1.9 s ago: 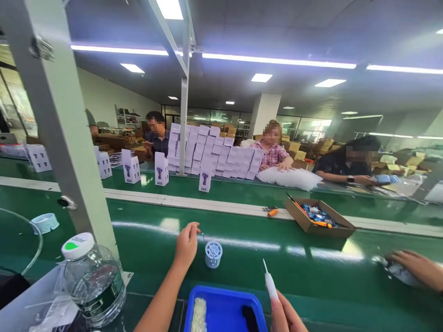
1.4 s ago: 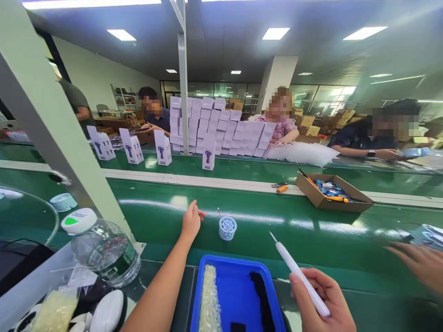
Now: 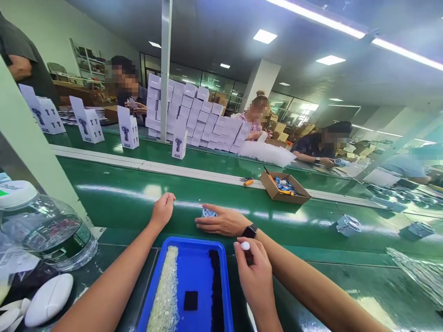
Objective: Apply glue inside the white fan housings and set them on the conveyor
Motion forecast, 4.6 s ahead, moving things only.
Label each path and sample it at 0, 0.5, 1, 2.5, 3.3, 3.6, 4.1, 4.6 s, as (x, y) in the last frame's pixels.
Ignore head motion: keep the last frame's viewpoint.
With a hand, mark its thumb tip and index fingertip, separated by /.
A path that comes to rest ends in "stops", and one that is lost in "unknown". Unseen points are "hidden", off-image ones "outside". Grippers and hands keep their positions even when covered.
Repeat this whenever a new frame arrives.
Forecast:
white pen-shaped applicator: (245, 246) (248, 251) (251, 245) (204, 286) (221, 273) (219, 271) (219, 274) (216, 274)
right hand: (239, 243)/(235, 243) (240, 246)/(239, 242) (249, 243)/(246, 241) (198, 285)/(202, 303) (214, 265)/(216, 279) (212, 265)/(216, 282) (212, 265)/(215, 281) (210, 267)/(212, 282)

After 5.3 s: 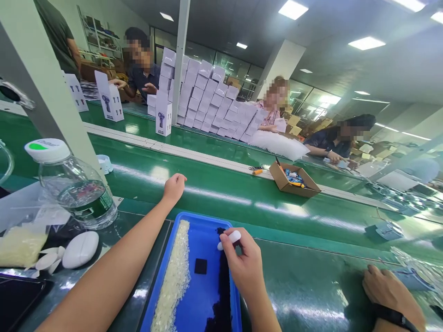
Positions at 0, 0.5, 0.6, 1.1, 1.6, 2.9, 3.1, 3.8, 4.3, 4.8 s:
white pen-shaped applicator: (230, 240) (227, 244) (230, 243) (221, 254) (230, 255) (221, 248) (219, 245) (226, 250) (223, 250) (211, 252)
light blue round fan housing: (104, 164) (104, 164) (104, 164) (104, 164) (104, 164) (104, 164) (104, 164) (148, 171) (171, 174) (174, 177)
left hand: (181, 178)/(186, 181) (181, 178)/(186, 182) (181, 178)/(186, 182) (181, 179)/(186, 183) (181, 178)/(186, 183) (169, 171)/(169, 172) (164, 172)/(161, 168) (168, 177)/(165, 181) (176, 177)/(170, 173) (182, 179)/(176, 178)
right hand: (223, 235)/(222, 241) (223, 238)/(221, 244) (225, 239)/(223, 244) (216, 249)/(214, 251) (224, 248)/(221, 250) (218, 241)/(216, 247) (216, 240)/(214, 248) (219, 244)/(218, 253) (215, 246)/(213, 254) (206, 251)/(204, 258)

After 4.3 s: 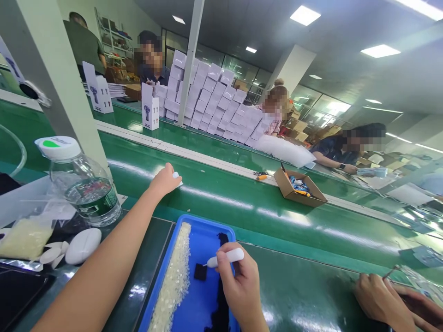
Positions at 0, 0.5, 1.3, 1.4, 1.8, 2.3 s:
white pen-shaped applicator: (226, 258) (213, 260) (220, 260) (218, 260) (212, 255) (229, 251)
light blue round fan housing: (176, 178) (180, 182) (199, 181) (198, 181) (179, 179) (170, 181)
left hand: (180, 180)/(174, 175) (187, 182)/(180, 181) (203, 168)/(197, 170) (203, 169)/(197, 170) stops
right hand: (217, 254)/(215, 262) (208, 259)/(206, 265) (216, 254)/(213, 260) (213, 255)/(210, 260) (206, 255)/(205, 259) (222, 248)/(219, 253)

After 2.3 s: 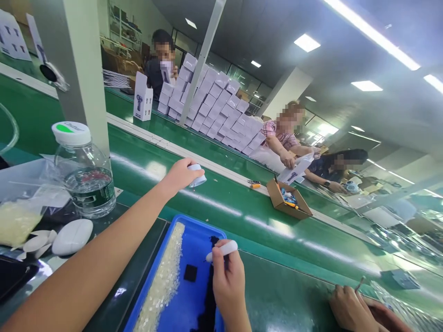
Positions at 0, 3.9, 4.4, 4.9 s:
light blue round fan housing: (197, 175) (250, 231) (248, 236) (246, 242)
right hand: (216, 248)/(212, 253) (409, 286)/(391, 292) unknown

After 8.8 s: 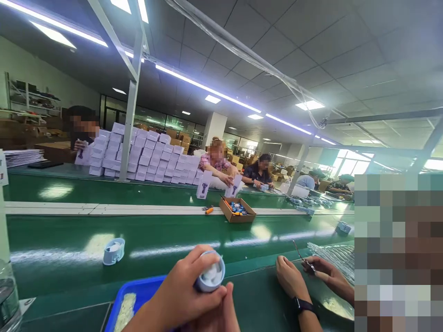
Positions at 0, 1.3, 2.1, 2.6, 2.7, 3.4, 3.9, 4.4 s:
light blue round fan housing: (209, 272) (247, 310) (248, 310) (259, 329) (262, 326) (235, 310) (258, 297) (256, 320)
white fan impeller: (210, 271) hidden (208, 305) (222, 307) (224, 306) (187, 284) (171, 264) (158, 243)
left hand: (216, 289)/(220, 259) (146, 260)/(143, 251) (180, 267)/(181, 266) (223, 329)/(223, 301) (225, 326)/(225, 305) (203, 293)/(202, 282) (188, 271)/(184, 267) (161, 249)/(164, 245)

